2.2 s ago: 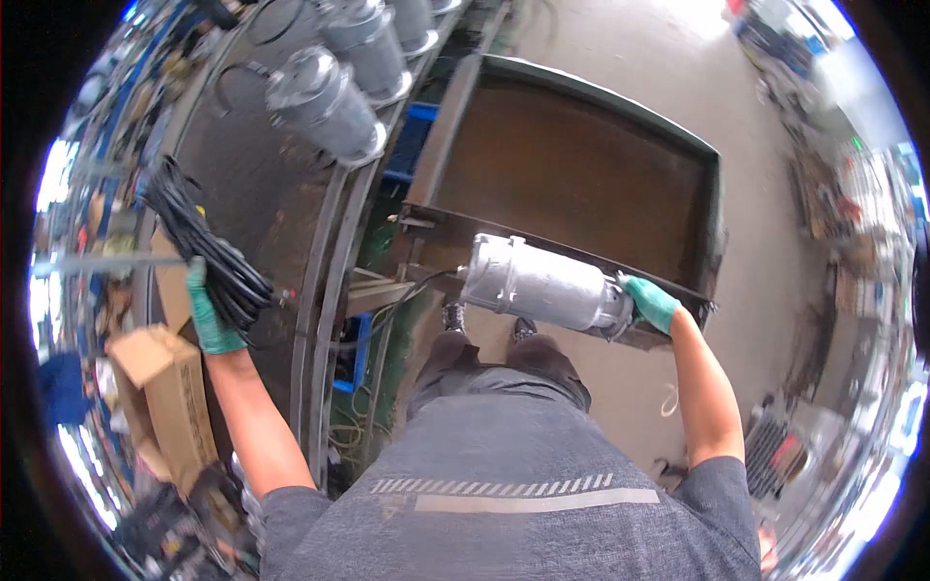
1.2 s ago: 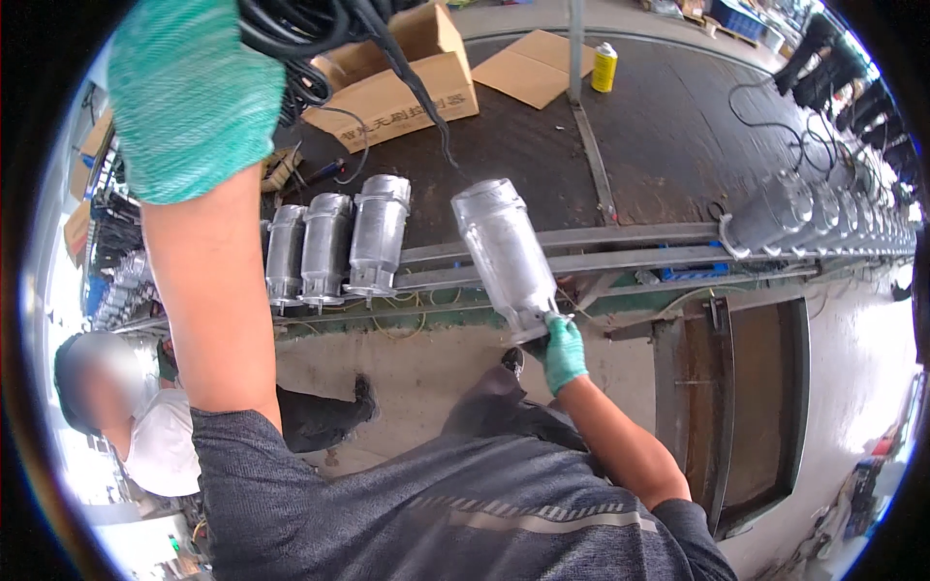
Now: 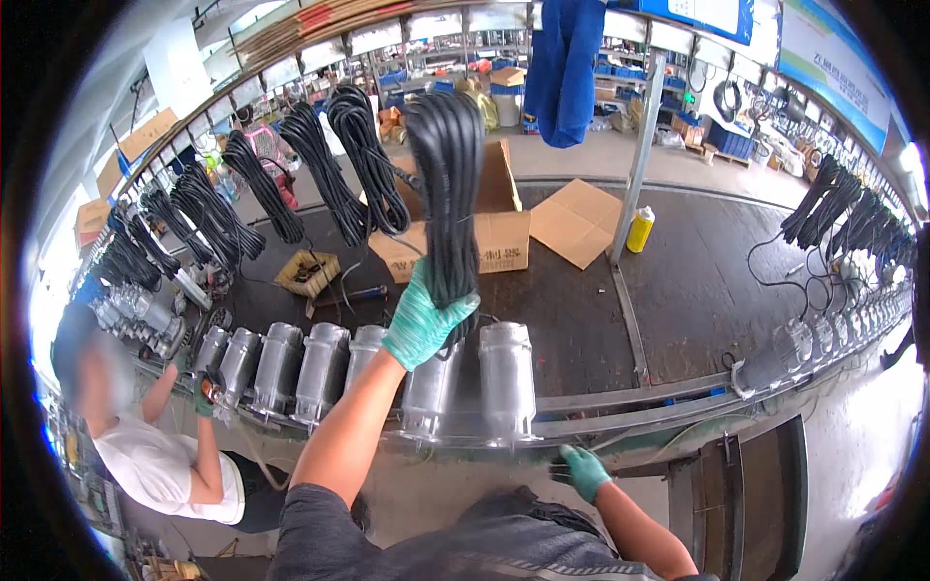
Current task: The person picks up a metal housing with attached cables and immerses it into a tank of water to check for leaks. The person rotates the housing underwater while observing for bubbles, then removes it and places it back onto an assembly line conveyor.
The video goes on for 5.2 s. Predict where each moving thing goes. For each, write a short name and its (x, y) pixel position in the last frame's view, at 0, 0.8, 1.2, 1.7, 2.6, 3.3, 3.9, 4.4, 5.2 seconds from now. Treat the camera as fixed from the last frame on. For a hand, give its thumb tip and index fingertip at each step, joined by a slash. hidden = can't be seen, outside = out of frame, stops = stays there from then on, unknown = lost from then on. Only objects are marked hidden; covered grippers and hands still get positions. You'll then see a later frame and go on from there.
coiled black cable bundle: (448, 203) (453, 111) (468, 134) (478, 138) (475, 169) stops
coiled black cable bundle: (808, 200) (808, 200) (808, 200) (808, 200) (808, 200) (808, 200) (809, 207) (764, 219) (679, 291)
left hand: (473, 298)/(451, 258) (467, 180)/(434, 159) (469, 201)/(437, 176) (481, 200)/(451, 182) (621, 285)/(615, 266) (790, 218)/(770, 189) (805, 232)/(801, 216) (765, 242)/(760, 224) (792, 298)/(789, 311)
right hand: (564, 446)/(554, 450) (676, 514)/(659, 519) (681, 502)/(664, 508) (678, 514)/(664, 519) outside outside outside outside outside

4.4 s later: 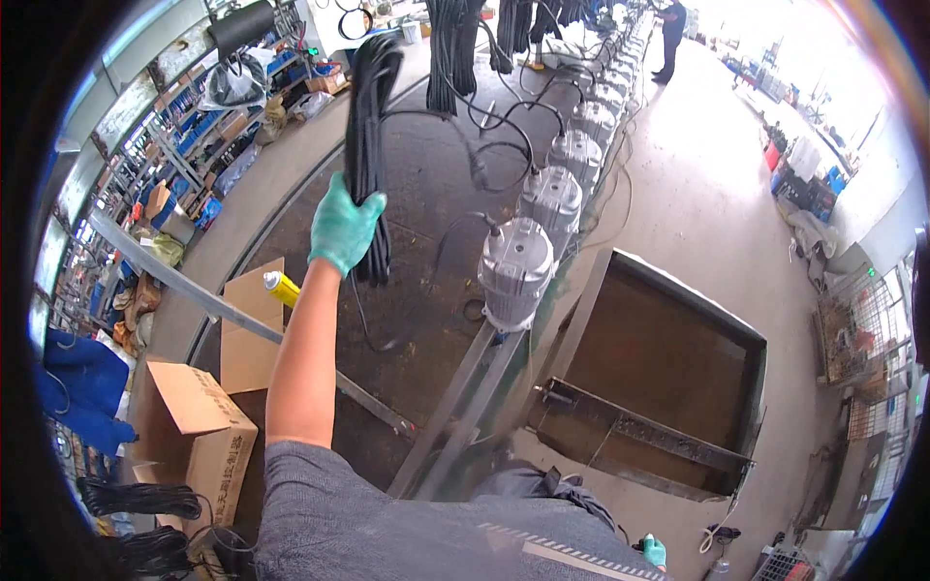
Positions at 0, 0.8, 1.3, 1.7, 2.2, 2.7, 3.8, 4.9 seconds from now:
silver cylindrical metal housing: (514, 273) (512, 275) (517, 352) (556, 427) (627, 457) (623, 447) (621, 445) (629, 450)
coiled black cable bundle: (366, 160) (379, 305) stops
left hand: (380, 197)/(360, 179) (481, 205)/(495, 214) (478, 296)/(481, 338) (478, 362)/(505, 408) (562, 412)/(564, 428) (560, 410)/(553, 429) (594, 438)/(600, 408) (598, 442)/(603, 410)
right hand: (649, 533)/(640, 541) (642, 540)/(636, 545) (641, 534)/(634, 542) (631, 437)/(616, 434) (699, 464)/(693, 475) (694, 452)/(691, 461) (720, 497)/(731, 495) (704, 472)/(703, 467)

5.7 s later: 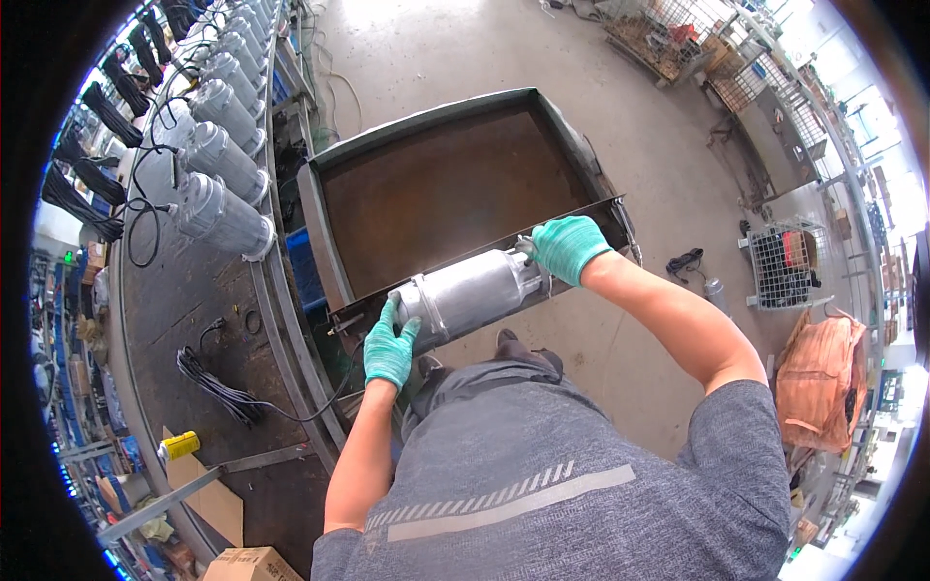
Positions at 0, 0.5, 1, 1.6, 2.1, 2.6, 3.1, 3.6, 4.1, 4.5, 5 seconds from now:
right hand: (541, 251)/(547, 250) (538, 255)/(548, 249) (540, 250)/(547, 253) (525, 252)/(547, 257) (545, 259)/(539, 252) (546, 263)/(531, 256) (535, 255)/(532, 246) (523, 253)/(520, 240) (522, 262)/(539, 240) (514, 262)/(538, 251) (519, 257)/(535, 255)

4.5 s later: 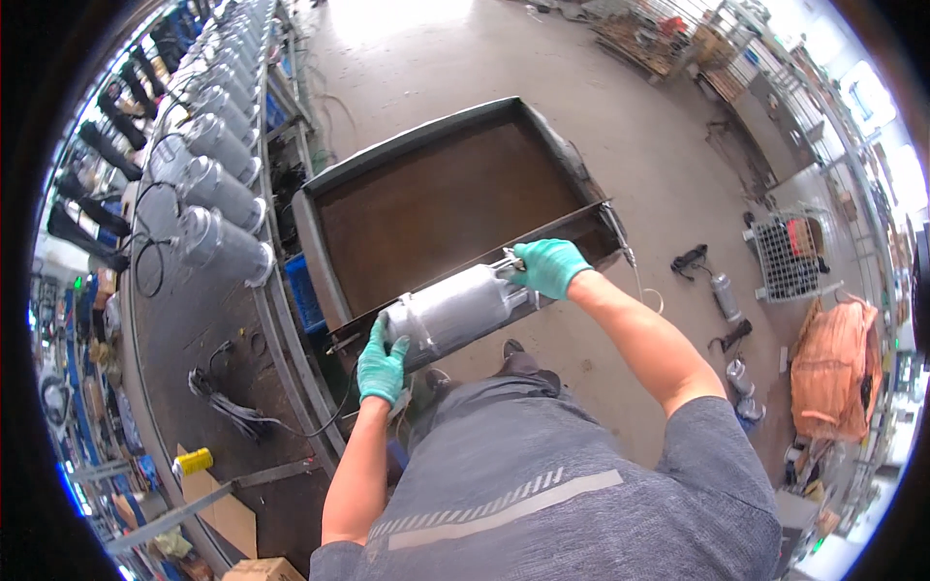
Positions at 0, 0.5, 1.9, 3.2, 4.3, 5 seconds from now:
left hand: (406, 340)/(383, 312) (403, 339)/(382, 313) (408, 339)/(385, 311) (409, 343)/(386, 315) (406, 337)/(380, 314) (337, 336)/(342, 339)
right hand: (501, 276)/(526, 263) (505, 271)/(524, 267) (516, 267)/(522, 256) (514, 268)/(520, 253) (606, 217)/(610, 195) (517, 264)/(519, 242)

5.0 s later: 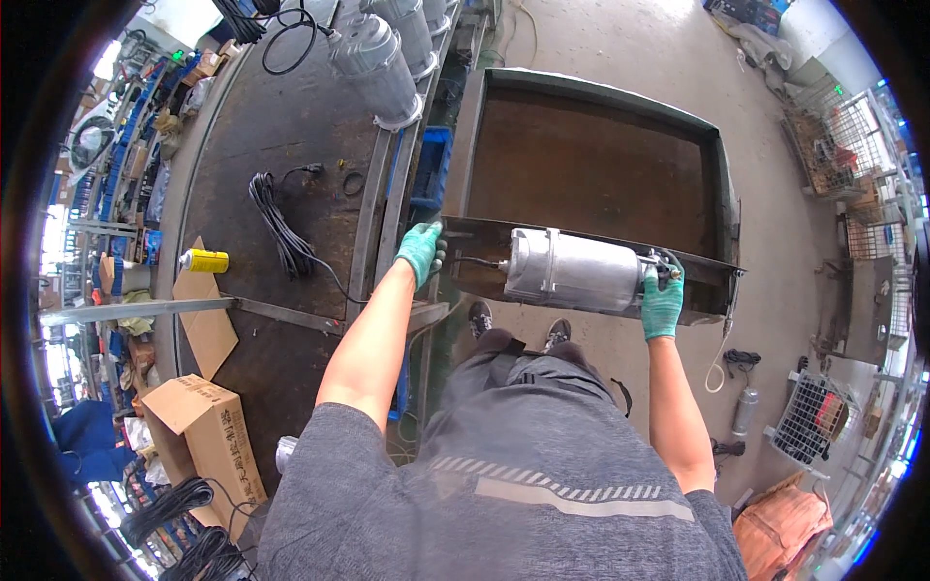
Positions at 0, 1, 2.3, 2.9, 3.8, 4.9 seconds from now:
silver cylindrical metal housing: (581, 273) (587, 272) (584, 271) (568, 268) (566, 266) (562, 263)
metal socket wrench: (453, 235) (489, 262) (499, 256) (480, 255) (472, 255) (468, 250)
left hand: (439, 222)/(440, 227) (486, 251)/(491, 257) (495, 257)/(504, 244) (473, 263)/(478, 239) (466, 263)/(462, 253) (468, 258)/(469, 249)
right hand: (649, 269)/(662, 251) (660, 266)/(668, 250) (656, 269)/(665, 253) (638, 265)/(642, 265) (635, 265)/(643, 254) (635, 259)/(640, 253)

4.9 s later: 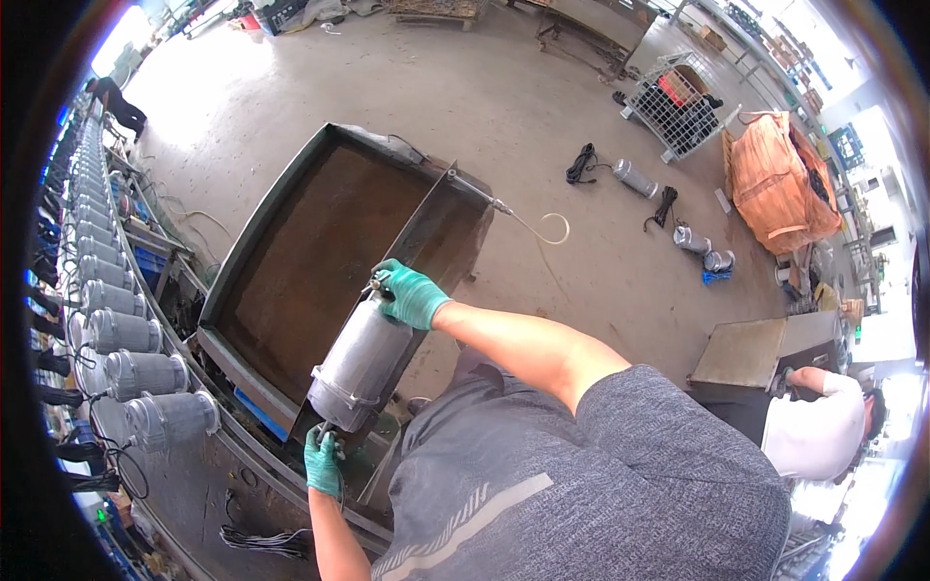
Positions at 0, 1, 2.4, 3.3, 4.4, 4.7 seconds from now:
air hose with metal nozzle: (498, 205) (497, 203) (373, 476) (362, 485) (362, 481) (336, 428)
metal socket wrench: (323, 430) (317, 443) (336, 430) (342, 429) (338, 431) (312, 429)
left hand: (331, 431)/(327, 424) (319, 446)/(296, 437) (305, 448)/(316, 449) (318, 436)/(328, 440) (311, 439)/(318, 440) (271, 424)/(270, 417)
right hand: (377, 297)/(376, 286) (492, 211)/(504, 201) (413, 295)/(386, 262) (402, 288)/(389, 288) (397, 292)/(383, 286) (413, 311)/(390, 270)

